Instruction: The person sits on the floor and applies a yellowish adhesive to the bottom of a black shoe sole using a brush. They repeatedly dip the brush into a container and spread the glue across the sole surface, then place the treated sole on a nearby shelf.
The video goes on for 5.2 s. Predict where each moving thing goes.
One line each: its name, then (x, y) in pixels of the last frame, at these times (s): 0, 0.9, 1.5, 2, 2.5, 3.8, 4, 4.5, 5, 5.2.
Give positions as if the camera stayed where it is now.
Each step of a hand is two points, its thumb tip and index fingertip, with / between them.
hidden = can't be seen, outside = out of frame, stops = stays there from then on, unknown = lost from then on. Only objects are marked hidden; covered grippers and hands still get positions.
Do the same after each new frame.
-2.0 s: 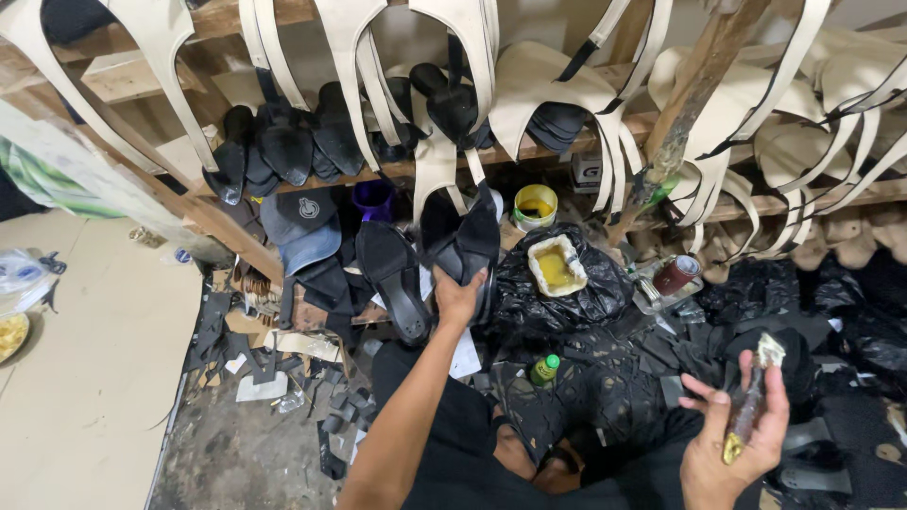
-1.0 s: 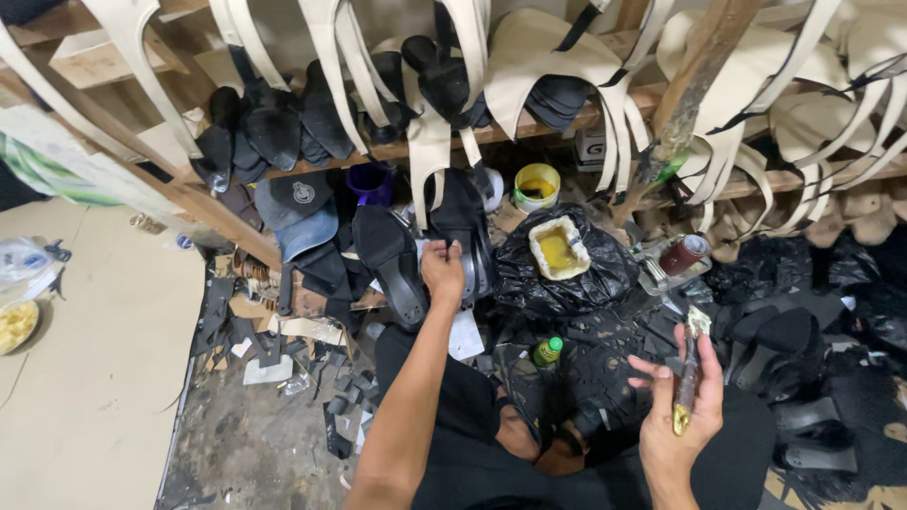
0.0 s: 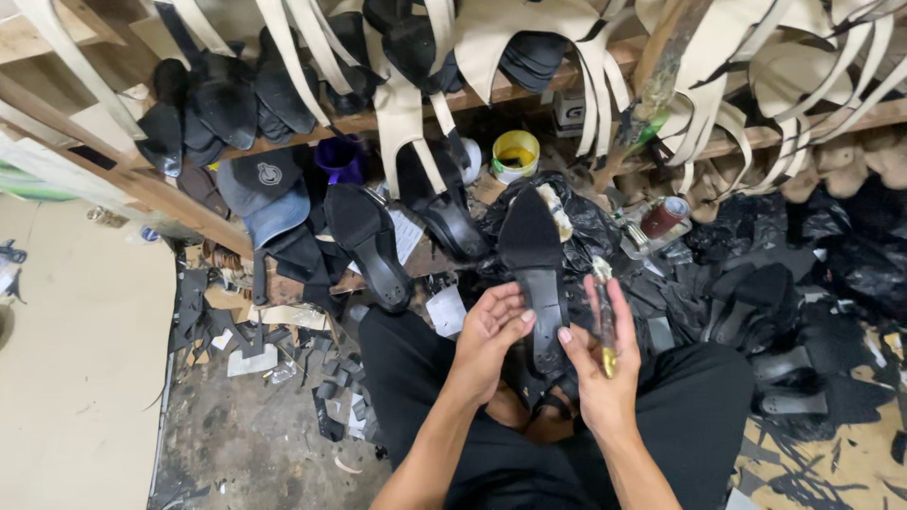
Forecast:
black pointed shoe sole: (537, 276) (540, 267) (542, 280) (537, 270) (535, 285) (535, 275) (533, 270) (537, 264) (520, 342) (528, 365)
glue brush with yellow-tipped handle: (605, 320) (625, 320) (625, 317) (612, 319) (614, 315) (614, 312) (614, 313) (620, 316) (630, 318) (617, 329)
left hand: (530, 318)/(524, 290) (525, 301)/(525, 275) (532, 322)/(526, 290) (528, 324)/(519, 283) (511, 311)/(517, 293) (518, 311)/(520, 283) (519, 316)/(518, 280) (526, 323)/(523, 281) (523, 325)/(539, 298) (506, 314)/(546, 289)
right hand: (564, 335)/(610, 282) (580, 336)/(635, 274) (582, 338)/(631, 278) (574, 337)/(617, 279) (583, 331)/(613, 276) (574, 334)/(617, 273) (574, 336)/(618, 274) (573, 339)/(625, 275) (582, 343)/(647, 283) (579, 342)/(639, 288)

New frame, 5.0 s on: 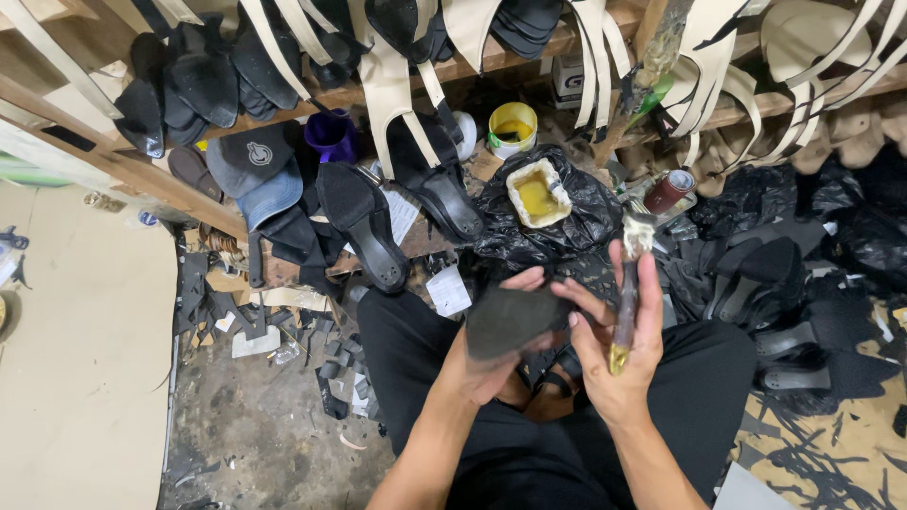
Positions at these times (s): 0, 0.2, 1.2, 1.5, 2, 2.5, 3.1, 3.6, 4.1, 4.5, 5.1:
black pointed shoe sole: (516, 320) (523, 344) (489, 330) (468, 357) (464, 349) (467, 350) (489, 298) (477, 276) (487, 286) (480, 297) (452, 321)
glue brush with yellow-tipped handle: (628, 295) (614, 306) (630, 203) (618, 180) (562, 191) (573, 184) (641, 189) (566, 263) (586, 273) (579, 235) (551, 190)
left hand: (518, 303)/(536, 275) (501, 293)/(542, 266) (464, 306)/(506, 296) (443, 343)/(462, 317) (440, 335)/(458, 308) (445, 330)/(459, 299) (463, 282)/(471, 246) (452, 258)/(453, 218) (468, 267)/(470, 224) (455, 281)/(457, 245) (423, 307)/(437, 269)
right hand: (579, 321)/(646, 259) (576, 320)/(637, 263) (608, 201)/(606, 183) (600, 180)/(595, 174) (555, 204)/(575, 201) (570, 200)/(576, 195) (592, 213)/(587, 199) (529, 284)/(527, 268) (530, 281)/(536, 251) (550, 260)/(545, 247) (546, 200)/(561, 193)

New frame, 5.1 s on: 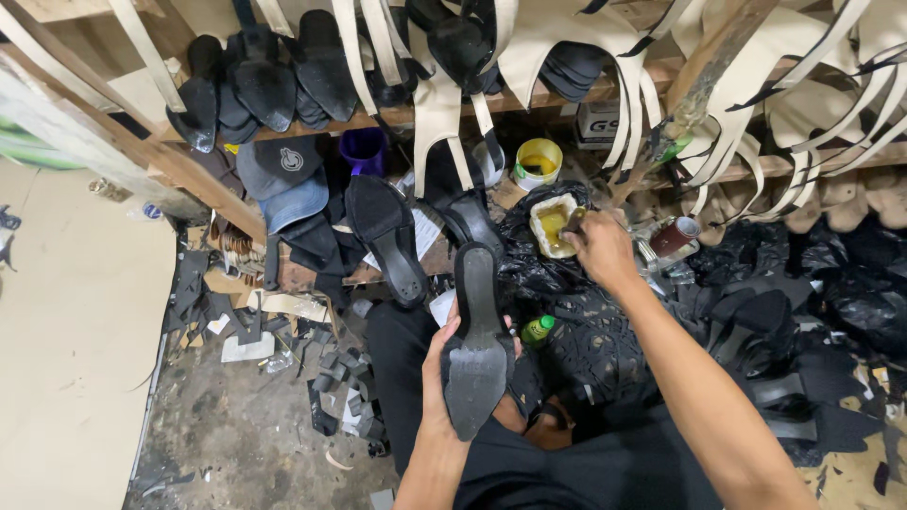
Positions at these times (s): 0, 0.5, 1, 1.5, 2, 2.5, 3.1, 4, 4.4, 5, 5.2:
black pointed shoe sole: (478, 340) (499, 320) (510, 302) (508, 298) (501, 299) (492, 303) (485, 304) (525, 317) (486, 301) (456, 351) (460, 353)
glue brush with yellow-tipped handle: (571, 224) (622, 220) (598, 281) (593, 270) (567, 329) (550, 384) (593, 352) (617, 240) (613, 299) (578, 223) (571, 221)
left hand: (452, 324)/(465, 289) (480, 298)/(489, 266) (491, 278)/(492, 240) (490, 275)/(489, 241) (475, 277)/(481, 248) (468, 269)/(489, 275) (460, 269)/(491, 284) (491, 292)/(546, 289) (442, 278)/(465, 239) (412, 328)/(444, 315) (418, 327)/(453, 315)
right hand: (565, 234)/(580, 228) (592, 236)/(597, 234) (569, 293)/(567, 277) (555, 291)/(551, 278) (529, 334)/(530, 314) (520, 388)/(515, 364) (539, 345)/(539, 330) (634, 241)/(610, 226) (594, 290)/(581, 273) (567, 237)/(578, 230) (562, 235)/(579, 238)

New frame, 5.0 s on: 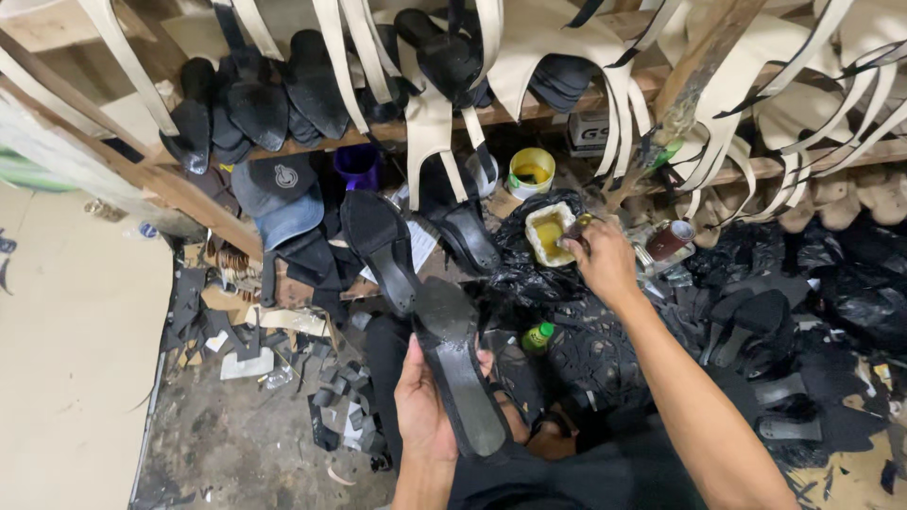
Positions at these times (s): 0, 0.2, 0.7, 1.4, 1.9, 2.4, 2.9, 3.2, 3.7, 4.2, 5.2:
black pointed shoe sole: (456, 363) (461, 365) (497, 352) (529, 357) (514, 352) (505, 342) (493, 329) (496, 328) (466, 319) (461, 328) (518, 282)
glue brush with yellow-tipped handle: (574, 231) (567, 229) (628, 225) (611, 246) (590, 302) (558, 354) (565, 377) (567, 376) (608, 213) (582, 221) (603, 327)
left hand: (412, 341)/(444, 327) (418, 340)/(452, 327) (469, 339)/(481, 295) (507, 345)/(514, 290) (480, 321)/(508, 277) (463, 305)/(494, 282) (460, 295)/(476, 249) (462, 304)/(479, 265) (431, 313)/(458, 297) (427, 328)/(444, 322) (482, 283)/(510, 236)
right hand: (563, 245)/(574, 238) (559, 243)/(575, 246) (596, 246)/(594, 240) (571, 262)/(568, 250) (550, 315)/(545, 298) (522, 351)/(527, 330) (521, 374)/(520, 351) (522, 363)/(522, 344) (579, 227)/(581, 219) (571, 241)/(588, 241) (565, 331)/(560, 311)

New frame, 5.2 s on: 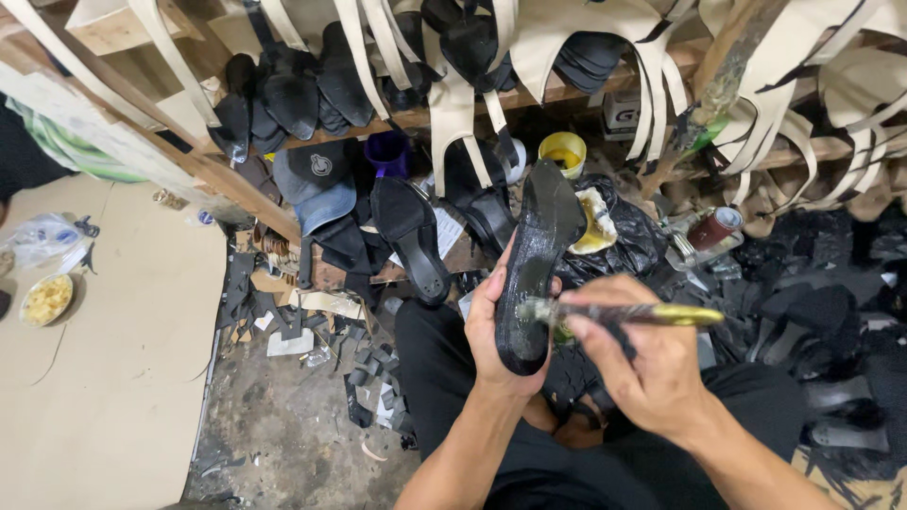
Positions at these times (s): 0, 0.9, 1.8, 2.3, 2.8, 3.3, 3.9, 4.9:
black pointed shoe sole: (536, 266) (548, 275) (577, 299) (556, 304) (505, 307) (549, 333) (546, 343) (518, 320)
glue brush with yellow-tipped handle: (621, 313) (604, 372) (600, 358) (676, 249) (650, 293) (638, 293) (609, 321) (595, 329)
left hand: (498, 266)/(529, 219) (509, 273)/(547, 235) (537, 281)/(565, 282) (471, 261)/(558, 274) (458, 280)/(494, 246) (512, 310)/(540, 280) (516, 309)/(539, 270) (485, 284)/(516, 261)
right hand: (582, 316)/(576, 296) (557, 369)/(547, 344) (577, 373)/(556, 354) (664, 259)/(637, 255) (620, 303)/(597, 284) (583, 275)/(597, 248) (562, 293)/(571, 271) (563, 328)/(557, 305)

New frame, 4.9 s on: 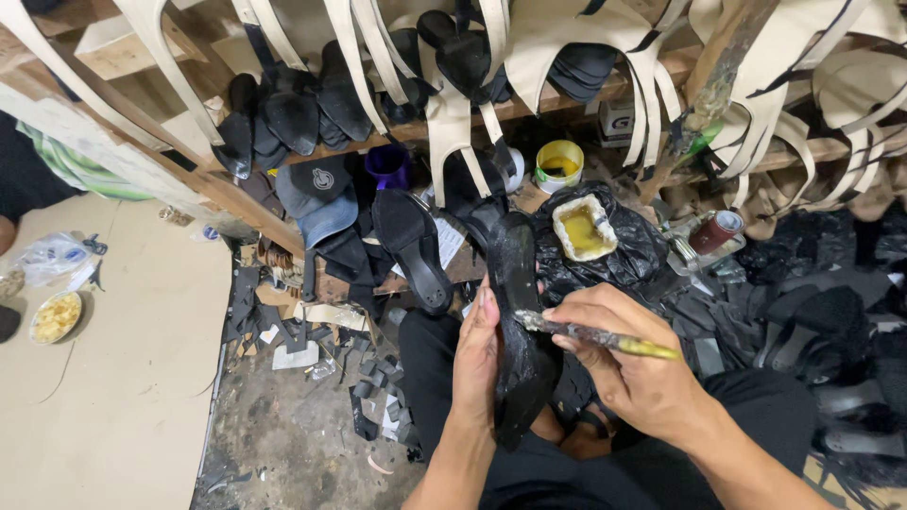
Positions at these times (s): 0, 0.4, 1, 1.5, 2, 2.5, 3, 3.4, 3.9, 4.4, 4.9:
glue brush with yellow-tipped handle: (595, 336) (607, 315) (594, 355) (572, 400) (569, 408) (572, 432) (591, 348) (609, 310) (604, 353) (573, 435) (617, 286)
left hand: (485, 293)/(515, 270) (496, 300)/(524, 270) (479, 289)/(515, 270) (466, 275)/(503, 261) (473, 269)/(510, 262) (486, 274)/(522, 272) (485, 267)/(519, 254) (480, 269)/(512, 249) (484, 274)/(511, 251) (481, 272)/(514, 253) (497, 286)/(523, 260)
right hand: (563, 336)/(556, 312) (567, 315)/(558, 294) (556, 361)/(549, 336) (545, 385)/(536, 359) (534, 382)/(531, 356) (541, 408)/(526, 374) (545, 363)/(544, 350) (562, 341)/(556, 329) (551, 362)/(550, 339) (532, 402)/(531, 376) (567, 307)/(565, 289)

